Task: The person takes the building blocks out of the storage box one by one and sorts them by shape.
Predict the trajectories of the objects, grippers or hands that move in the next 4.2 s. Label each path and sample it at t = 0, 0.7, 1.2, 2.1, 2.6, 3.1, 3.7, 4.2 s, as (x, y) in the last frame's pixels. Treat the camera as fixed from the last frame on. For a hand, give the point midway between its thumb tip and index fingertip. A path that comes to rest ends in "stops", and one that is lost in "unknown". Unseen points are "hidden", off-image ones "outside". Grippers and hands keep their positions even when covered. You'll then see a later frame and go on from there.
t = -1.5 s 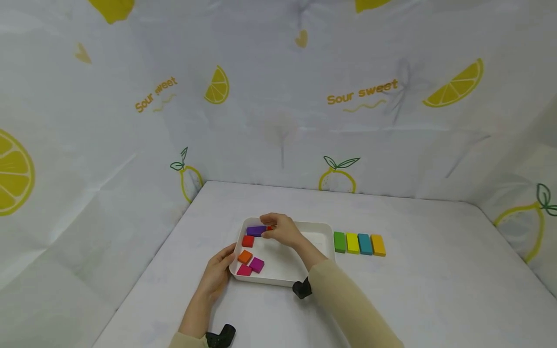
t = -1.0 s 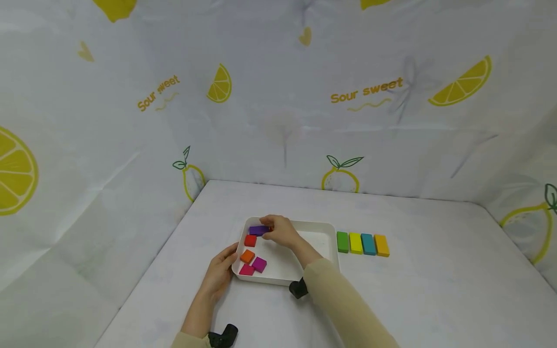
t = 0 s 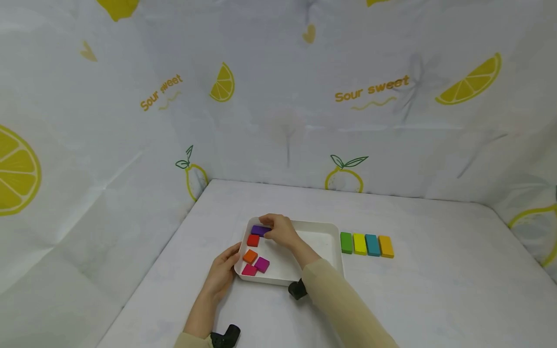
purple rectangular block: (260, 230) (260, 230) (261, 231) (261, 232) (280, 218) (335, 208) (384, 222) (401, 239)
right hand: (267, 228) (269, 230) (269, 230) (270, 231) (289, 218) (345, 209) (397, 223) (415, 241)

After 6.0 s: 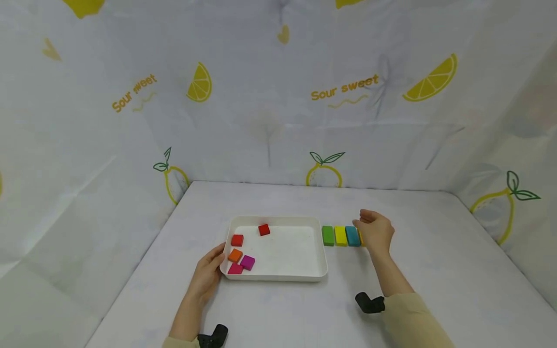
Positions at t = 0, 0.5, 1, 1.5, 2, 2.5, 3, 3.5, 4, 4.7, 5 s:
magenta square block: (247, 262) (247, 262) (247, 262) (247, 262) (246, 261) (247, 261) (249, 260) (252, 253) (282, 235) (332, 230) (336, 238)
right hand: (367, 216) (316, 218) (269, 242) (257, 256) (250, 261) (251, 262) (252, 261) (257, 253) (288, 233) (339, 228) (343, 238)

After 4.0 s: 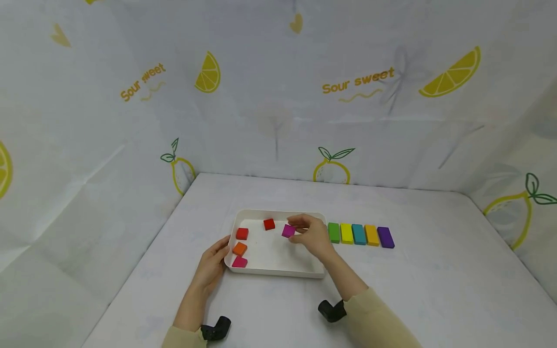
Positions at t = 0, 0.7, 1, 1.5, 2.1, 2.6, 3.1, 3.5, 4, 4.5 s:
magenta square block: (288, 231) (339, 228) (343, 237) (337, 249) (336, 252) stops
right hand: (294, 229) (346, 227) (350, 236) (344, 248) (342, 254) (342, 250) (336, 233) (308, 229) (283, 225) (276, 223)

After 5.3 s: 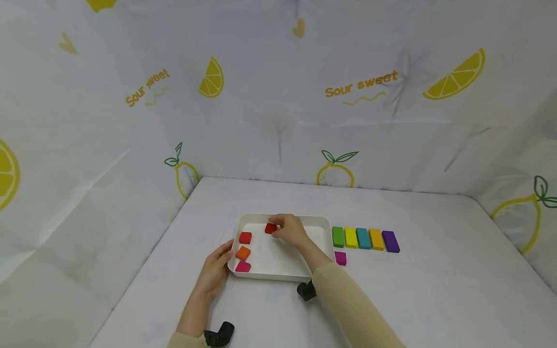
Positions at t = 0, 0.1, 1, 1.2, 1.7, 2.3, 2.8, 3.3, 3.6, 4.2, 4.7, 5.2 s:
dark red square block: (271, 228) (271, 228) (271, 228) (273, 228) (277, 221) (309, 223) (341, 228) (356, 250) (355, 258) stops
right hand: (277, 228) (277, 227) (278, 228) (280, 228) (286, 220) (319, 221) (351, 226) (364, 249) (362, 257) (361, 261) (359, 248) (330, 244)

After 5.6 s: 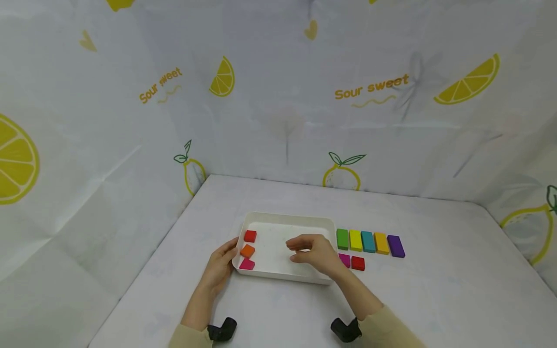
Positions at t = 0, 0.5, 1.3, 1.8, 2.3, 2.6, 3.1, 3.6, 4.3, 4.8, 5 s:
orange square block: (247, 250) (247, 250) (246, 250) (246, 250) (246, 249) (248, 249) (254, 249) (256, 250) (301, 238) (344, 237) (360, 244)
right hand: (295, 252) (260, 248) (251, 250) (252, 250) (249, 248) (251, 248) (258, 249) (262, 250) (307, 238) (350, 236) (366, 242)

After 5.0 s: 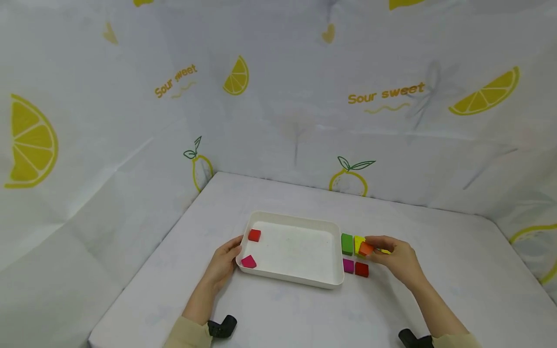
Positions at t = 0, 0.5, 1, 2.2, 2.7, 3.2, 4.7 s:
orange square block: (366, 249) (380, 271) (378, 271) hidden (378, 272) stops
right hand: (372, 248) (386, 270) (384, 271) (328, 249) (278, 249) (257, 255) (255, 263)

